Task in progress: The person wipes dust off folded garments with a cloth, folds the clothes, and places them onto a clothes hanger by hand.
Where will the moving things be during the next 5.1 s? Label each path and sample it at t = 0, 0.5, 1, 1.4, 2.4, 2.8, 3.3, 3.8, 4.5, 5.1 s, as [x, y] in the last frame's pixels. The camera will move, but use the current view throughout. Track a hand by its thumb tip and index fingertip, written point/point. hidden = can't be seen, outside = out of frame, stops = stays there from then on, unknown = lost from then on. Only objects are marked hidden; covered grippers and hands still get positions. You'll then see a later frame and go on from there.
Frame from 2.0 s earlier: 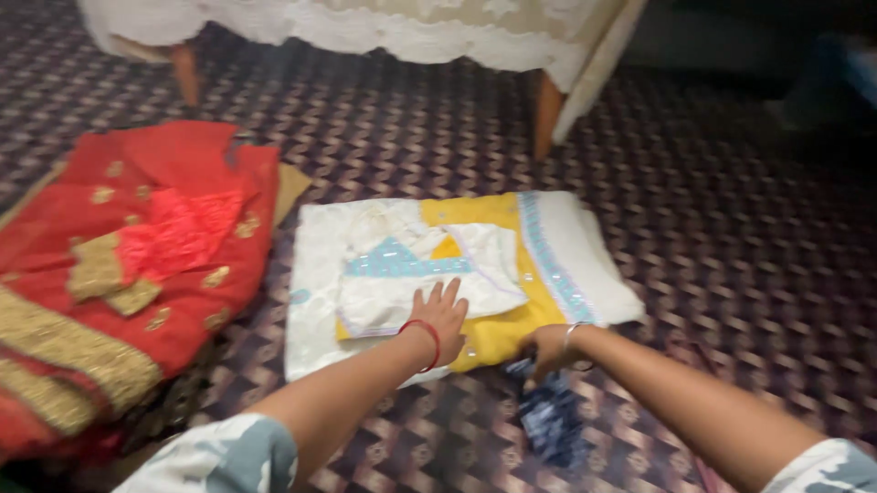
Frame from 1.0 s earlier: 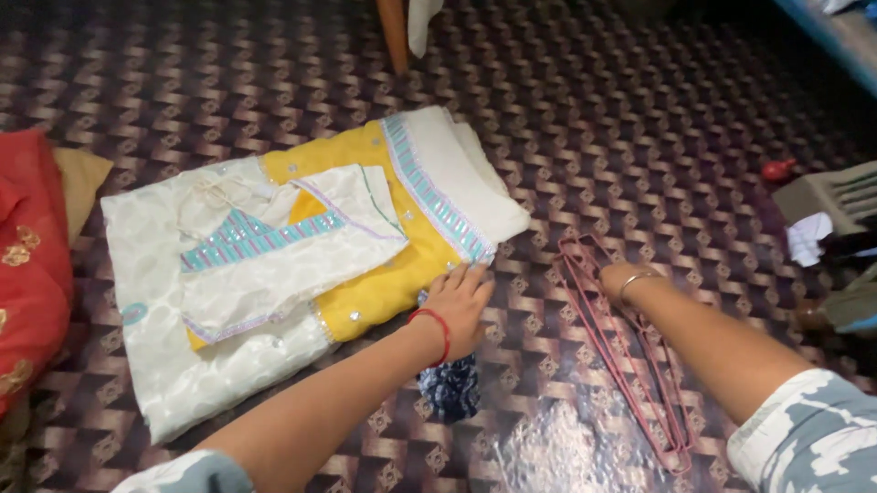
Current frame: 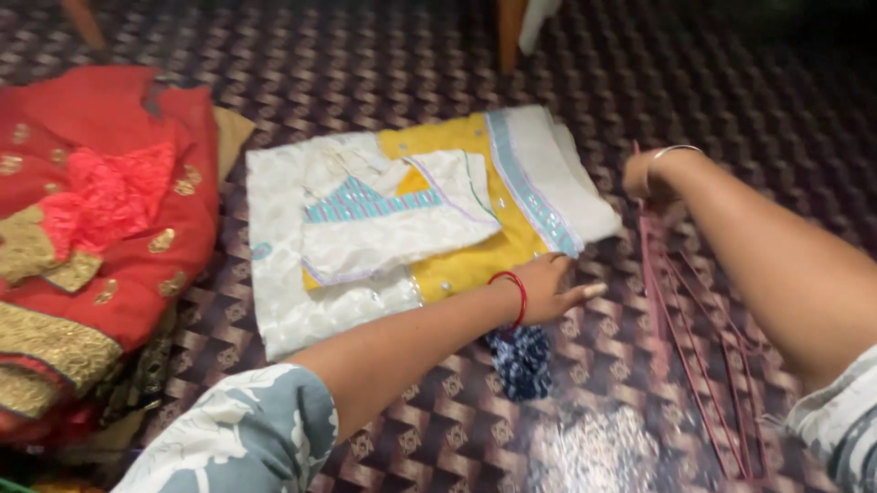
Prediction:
white and yellow folded garment set: [418, 226] [418, 226] [418, 226] [415, 211] [423, 221] [426, 219] [438, 212] [436, 200] [428, 216] [417, 211]
pink wire hanger: [652, 253] [338, 189] [195, 291] [217, 279] [281, 288] [272, 291] [290, 223] [290, 202] [280, 233] [261, 269]
left hand: [596, 294]/[568, 265] [370, 185]/[375, 196] [222, 247]/[218, 241] [243, 256]/[226, 246] [281, 262]/[290, 264] [269, 276]/[274, 276] [293, 246]/[290, 240] [311, 231]/[306, 230] [278, 263]/[270, 263] [282, 266]/[287, 272]
right hand: [633, 189]/[636, 201] [363, 118]/[368, 135] [348, 350]/[297, 282] [342, 288]/[319, 267] [345, 297]/[299, 270] [334, 289]/[301, 274] [331, 260]/[311, 237] [336, 281]/[331, 231] [307, 239]/[309, 246] [276, 243]/[287, 248]

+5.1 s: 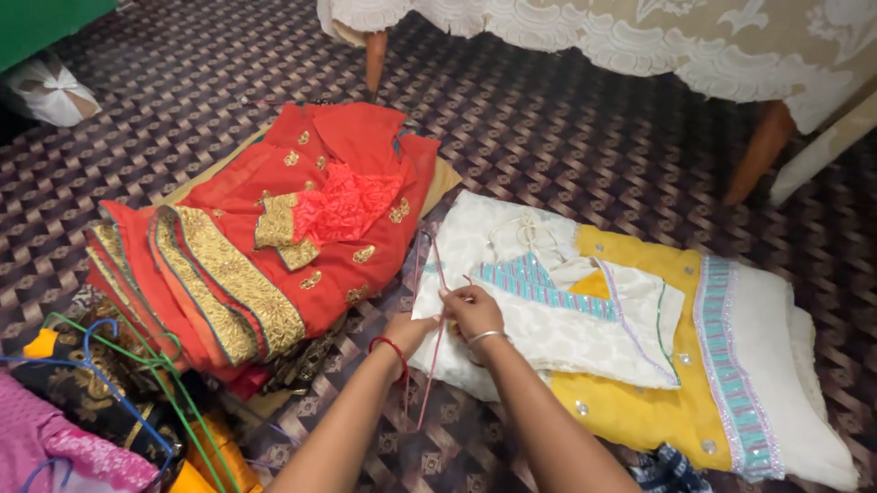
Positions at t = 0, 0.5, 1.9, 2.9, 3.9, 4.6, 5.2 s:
white and yellow folded garment set: [610, 329] [621, 338] [589, 338] [572, 340] [601, 313] [641, 281] [646, 288]
pink wire hanger: [432, 322] [466, 313] [545, 314] [578, 329] [654, 262] [702, 106] [691, 90]
left hand: [439, 317]/[438, 322] [453, 335]/[442, 330] [482, 291]/[460, 285] [441, 309]/[423, 306] [565, 240]/[566, 214] [670, 133]/[626, 131] [666, 135]/[595, 75]
right hand: [443, 294]/[449, 301] [474, 281]/[479, 284] [553, 282]/[554, 296] [579, 310]/[586, 308] [641, 193]/[642, 204] [700, 100]/[706, 109] [689, 80]/[696, 88]

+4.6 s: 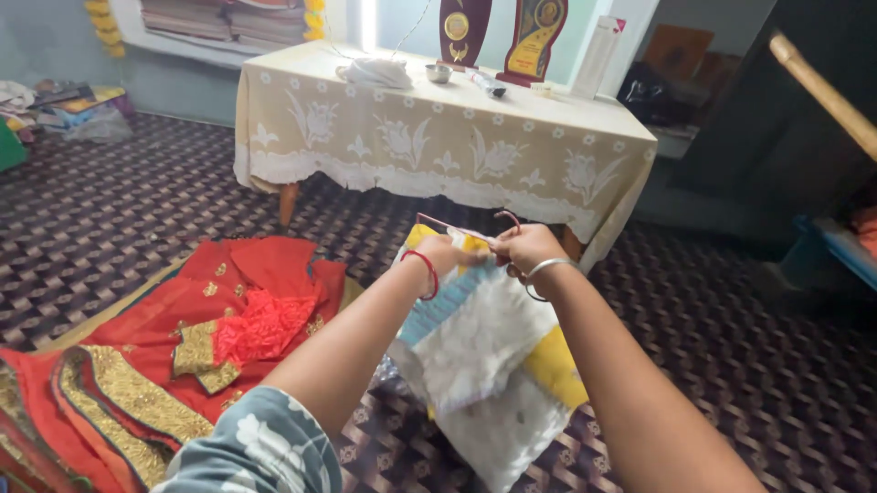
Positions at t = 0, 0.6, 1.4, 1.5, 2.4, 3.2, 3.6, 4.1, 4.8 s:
white and yellow folded garment set: [486, 349] [488, 352] [464, 343] [461, 338] [449, 324] [439, 338] [457, 305] [493, 331] [506, 339]
pink wire hanger: [493, 246] [486, 239] [472, 241] [469, 236] [453, 223] [443, 228] [468, 198] [508, 221] [536, 225]
left hand: [485, 260]/[465, 258] [481, 262]/[440, 230] [475, 242]/[464, 235] [471, 236]/[458, 232] [461, 221]/[446, 223] [439, 218]/[419, 207] [482, 261]/[477, 229] [526, 295]/[506, 252] [511, 282]/[492, 261]
right hand: [492, 244]/[496, 248] [483, 235]/[488, 238] [532, 273]/[551, 272] [526, 293]/[551, 301] [512, 270]/[544, 220] [501, 258]/[500, 259] [487, 234]/[475, 227] [493, 223]/[497, 221] [505, 233]/[507, 232]

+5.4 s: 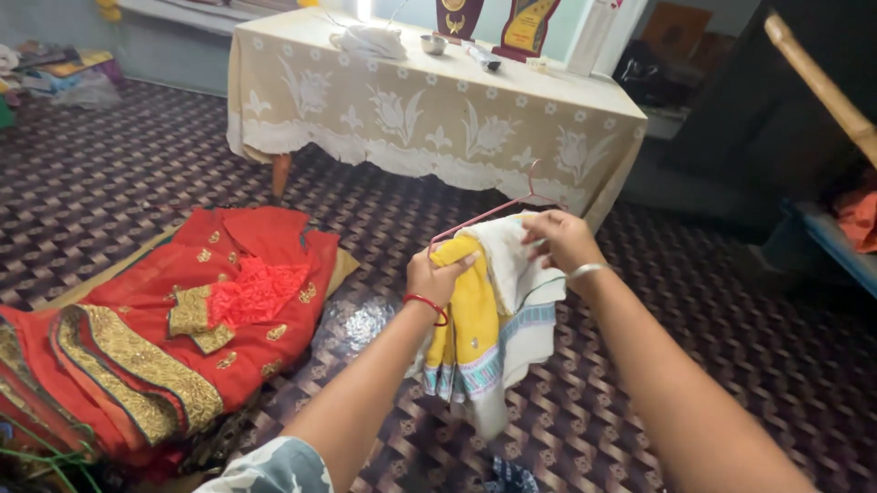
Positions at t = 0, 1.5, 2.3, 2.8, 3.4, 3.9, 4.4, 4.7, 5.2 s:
white and yellow folded garment set: [491, 308] [476, 325] [462, 378] [460, 384] [470, 381] [470, 384] [455, 386] stops
pink wire hanger: [504, 210] [487, 214] [384, 327] [382, 337] [398, 326] [395, 325] [385, 329] stops
blue patterned cloth: [511, 478] [511, 478] outside [582, 458] [408, 357] [487, 279] [576, 344] [414, 375] [496, 309]
left hand: [474, 259]/[466, 251] [466, 258]/[462, 252] [385, 358]/[381, 359] [383, 368]/[359, 394] [403, 378]/[347, 405] [412, 374]/[359, 394] [400, 382]/[343, 407] [397, 383]/[349, 400] [406, 380]/[354, 399]
right hand: [527, 222]/[526, 227] [486, 310]/[481, 289] outside/[508, 456] [561, 438]/[544, 417] [410, 378]/[389, 354] [479, 331]/[479, 303] [569, 358]/[583, 346] [436, 413]/[412, 392] [493, 344]/[490, 321]

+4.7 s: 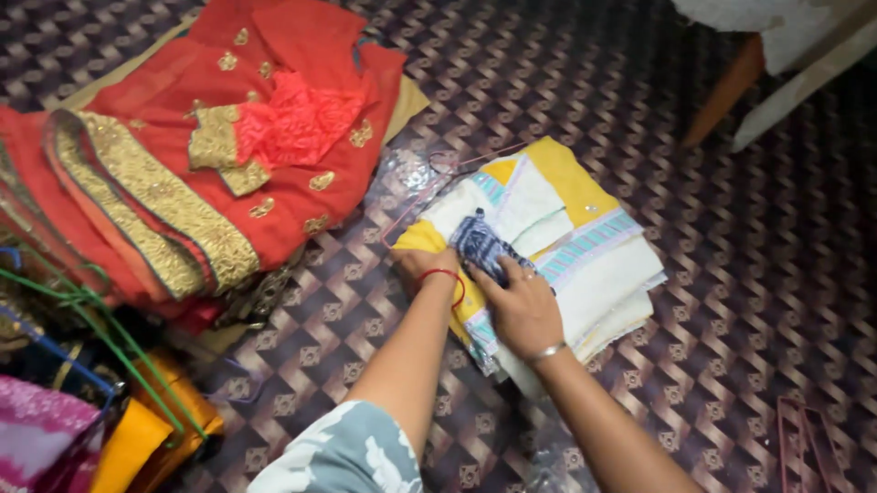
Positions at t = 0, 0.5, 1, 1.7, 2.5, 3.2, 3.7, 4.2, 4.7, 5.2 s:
white and yellow folded garment set: [534, 253] [538, 263] [528, 264] [632, 131] [512, 265] [507, 276] [500, 274] [502, 279] [511, 264] [513, 284]
pink wire hanger: [449, 181] [459, 184] [450, 177] [712, 40] [589, 339] [626, 301] [626, 281] [618, 304] [616, 321] [603, 310]
blue patterned cloth: [486, 251] [627, 175] [615, 247] outside [610, 205] [587, 208] [613, 182] [495, 203] [404, 289] [609, 219]
left hand: [456, 248]/[397, 257] [470, 248]/[402, 258] [465, 229]/[447, 232] [657, 142]/[694, 107] [542, 383]/[545, 366] [561, 384]/[563, 364] [549, 378]/[549, 361] [545, 380]/[548, 365] [543, 390]/[551, 368] [499, 245]/[475, 226]
right hand: [504, 297]/[478, 268] [597, 221]/[601, 188] [606, 258]/[620, 237] outside [611, 221]/[613, 189] [550, 230]/[561, 206] [573, 203]/[584, 177] [525, 232]/[505, 206] [446, 318]/[422, 291] [594, 236]/[601, 211]

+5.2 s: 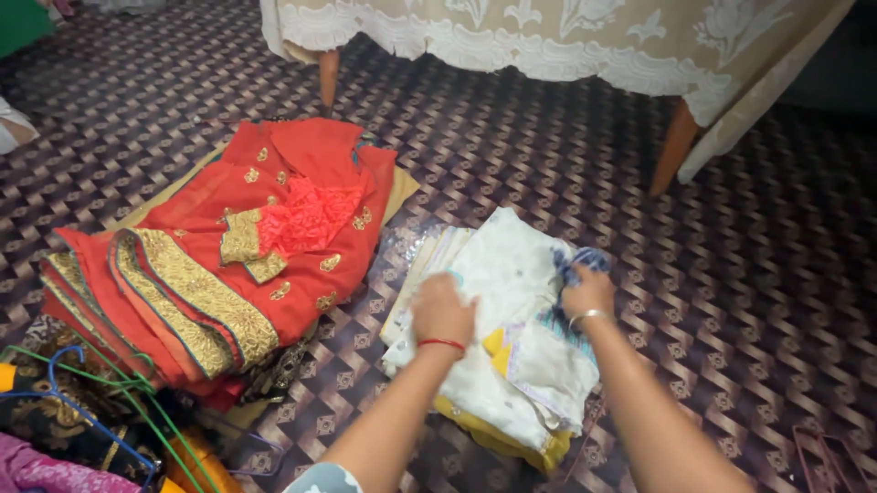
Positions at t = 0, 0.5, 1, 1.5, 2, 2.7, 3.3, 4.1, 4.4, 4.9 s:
white and yellow folded garment set: [496, 336] [489, 340] [488, 346] stops
blue patterned cloth: [578, 268] [548, 273] [534, 275] [534, 277] [564, 276] [506, 273] [505, 271] [541, 265] [526, 287] [669, 273]
left hand: [479, 302]/[456, 288] [427, 344]/[411, 354] [469, 255]/[439, 233] [459, 270]/[457, 235] [466, 317]/[439, 274] [443, 269]/[436, 244] [439, 270]/[423, 245] [490, 365]/[465, 316] [498, 399]/[461, 349] [480, 400]/[447, 353]
right hand: [571, 285]/[574, 262] [550, 308]/[549, 277] [528, 313]/[531, 281] [522, 313]/[537, 275] [560, 286]/[583, 259] [491, 324]/[497, 297] [492, 323]/[498, 296] [553, 289]/[555, 274] [494, 309]/[503, 266] [603, 265]/[666, 256]

